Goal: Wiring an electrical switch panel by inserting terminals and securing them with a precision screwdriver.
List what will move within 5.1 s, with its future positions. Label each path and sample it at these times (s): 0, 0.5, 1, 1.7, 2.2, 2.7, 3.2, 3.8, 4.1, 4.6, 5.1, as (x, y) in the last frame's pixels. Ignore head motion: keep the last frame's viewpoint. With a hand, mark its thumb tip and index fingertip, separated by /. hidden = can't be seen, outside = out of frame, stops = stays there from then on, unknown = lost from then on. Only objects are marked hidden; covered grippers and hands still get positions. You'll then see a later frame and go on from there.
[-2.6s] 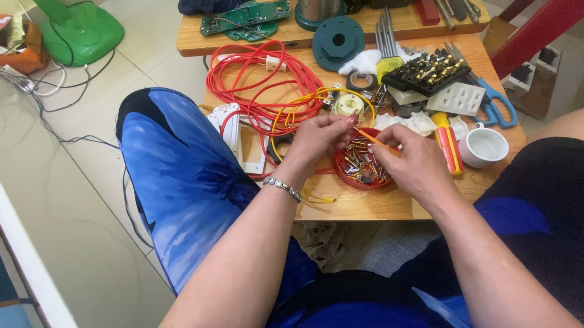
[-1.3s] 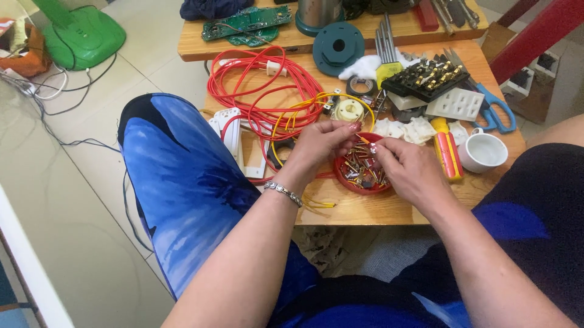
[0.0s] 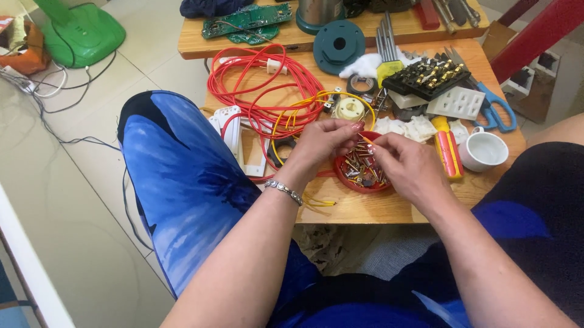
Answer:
orange precision screwdriver: (369, 141) (369, 142) (370, 141) (369, 140) (408, 142) (406, 141) (405, 141) (406, 138) (406, 139) (403, 132) (402, 129)
small metal terminal: (358, 132) (359, 133) (359, 133) (359, 132) hidden hidden hidden hidden hidden hidden (372, 135)
left hand: (357, 127)/(355, 128) (357, 128)/(355, 128) (358, 129)/(355, 129) (360, 127)/(356, 127) (359, 144)/(357, 137) (383, 181)/(380, 164) (375, 177)/(376, 154) (366, 165)/(367, 156) (366, 166)/(365, 159) (370, 145)/(368, 144) (370, 136)/(366, 135)
right hand: (375, 151)/(374, 154) (375, 148)/(373, 158) (374, 150)/(371, 154) (376, 148)/(369, 156) (399, 154)/(399, 150) (397, 155)/(397, 153) (396, 155)/(395, 153) (396, 152)/(395, 149) (397, 151)/(396, 149) (387, 136)/(388, 139) (385, 136)/(383, 134)

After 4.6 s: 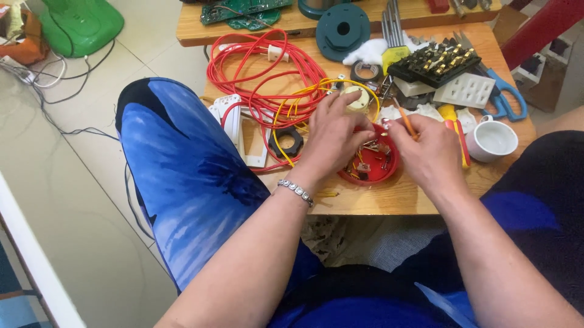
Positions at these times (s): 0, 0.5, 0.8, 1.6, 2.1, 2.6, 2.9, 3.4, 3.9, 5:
orange precision screwdriver: (407, 123) (406, 120) (404, 121) (376, 121) (375, 124) (377, 126) stops
small metal terminal: hidden (376, 126) (377, 125) (360, 107) (359, 111) (362, 117) (362, 118) (363, 120) stops
left hand: (373, 136)/(371, 135) (373, 127)/(369, 126) (377, 132)/(380, 121) (353, 110)/(354, 104) (352, 108)/(354, 107) (353, 116)/(354, 114) (354, 116)/(355, 114) (356, 117)/(358, 115) (357, 119)/(358, 117) (360, 123)/(361, 119)
right hand: (391, 127)/(391, 130) (388, 126)/(387, 125) (389, 125)/(386, 131) (380, 138)/(375, 121) (381, 137)/(376, 125) (390, 139)/(383, 128) (390, 138)/(381, 130) (378, 142)/(383, 141) (386, 136)/(380, 142) (385, 138)/(383, 145)

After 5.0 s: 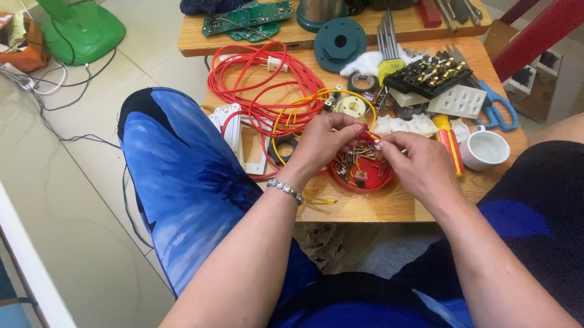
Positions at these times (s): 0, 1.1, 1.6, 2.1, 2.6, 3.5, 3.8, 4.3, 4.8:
orange precision screwdriver: (376, 138) (376, 140) (374, 142) (375, 143) (375, 145) (387, 147) (380, 148) stops
left hand: (359, 130)/(360, 127) (360, 133)/(361, 129) (362, 134)/(362, 130) (363, 136)/(364, 131) (363, 136)/(363, 131) (357, 146)/(357, 137) stops
right hand: (384, 145)/(382, 152) (382, 143)/(378, 156) (380, 147)/(376, 156) (380, 150)/(379, 170) (380, 147)/(384, 173) (383, 157)/(381, 153) (379, 162)/(376, 156) (374, 163)/(381, 163) (373, 166)/(382, 167)

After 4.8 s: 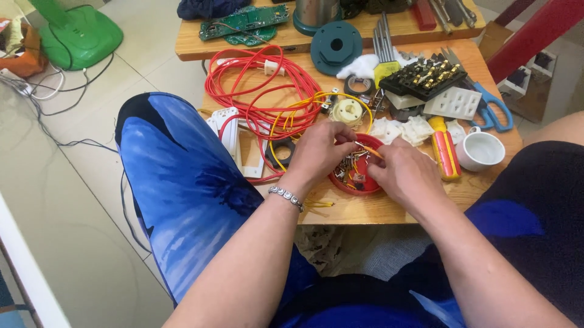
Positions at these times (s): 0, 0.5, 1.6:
orange precision screwdriver: (372, 151) (371, 151) (395, 131)
small metal terminal: (356, 142) (356, 142) (369, 137)
left hand: (354, 151)/(354, 142) (354, 152)/(354, 142) (363, 141)/(367, 137)
right hand: (369, 168)/(379, 169) (369, 171)/(380, 171) (376, 144)/(382, 139)

